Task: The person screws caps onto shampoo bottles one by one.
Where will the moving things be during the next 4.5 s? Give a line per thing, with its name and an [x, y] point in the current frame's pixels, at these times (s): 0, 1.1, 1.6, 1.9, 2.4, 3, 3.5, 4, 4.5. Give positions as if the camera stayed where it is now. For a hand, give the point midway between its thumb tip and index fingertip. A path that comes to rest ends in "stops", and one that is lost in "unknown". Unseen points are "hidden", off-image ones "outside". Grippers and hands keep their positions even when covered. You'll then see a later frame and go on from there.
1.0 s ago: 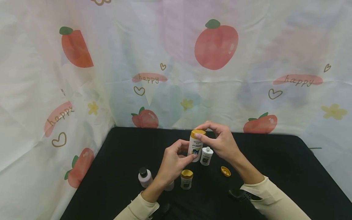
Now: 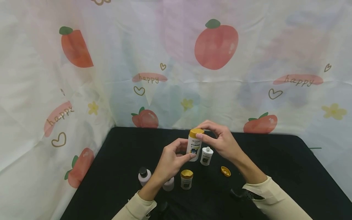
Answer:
white shampoo bottle with gold cap: [194, 144] [194, 146] [197, 150] [199, 154] [200, 156] [201, 163] [202, 169] [203, 172] [203, 175]
left hand: [200, 148] [200, 149] [204, 149] [206, 150] [208, 153] [209, 159] [210, 165] [212, 168] [211, 172]
right hand: [203, 134] [201, 136] [204, 142] [205, 146] [206, 148] [208, 155] [209, 160] [210, 164] [211, 167]

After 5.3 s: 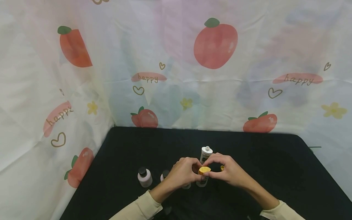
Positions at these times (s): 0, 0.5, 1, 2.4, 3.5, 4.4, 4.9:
white shampoo bottle: [206, 155] [206, 155] [206, 155] [206, 155] [207, 154] [195, 141] [189, 141]
gold bottle cap: [223, 168] [223, 168] [223, 168] [226, 171] [225, 169] [224, 162] [222, 158]
left hand: [210, 173] [210, 174] [207, 165] [211, 145] [212, 152] [199, 136] [193, 134]
right hand: [210, 169] [212, 169] [220, 160] [229, 164] [229, 171] [228, 163] [225, 159]

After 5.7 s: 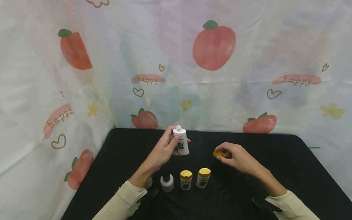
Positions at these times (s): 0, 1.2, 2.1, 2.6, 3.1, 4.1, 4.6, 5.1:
white shampoo bottle: [181, 141] [186, 144] [191, 147] stops
gold bottle cap: [219, 155] [215, 143] [207, 140] [207, 136] [202, 131] [197, 134] stops
left hand: [188, 132] [192, 145] [197, 147] stops
right hand: [222, 154] [221, 144] [214, 140] [212, 137] [209, 133] [203, 135] stops

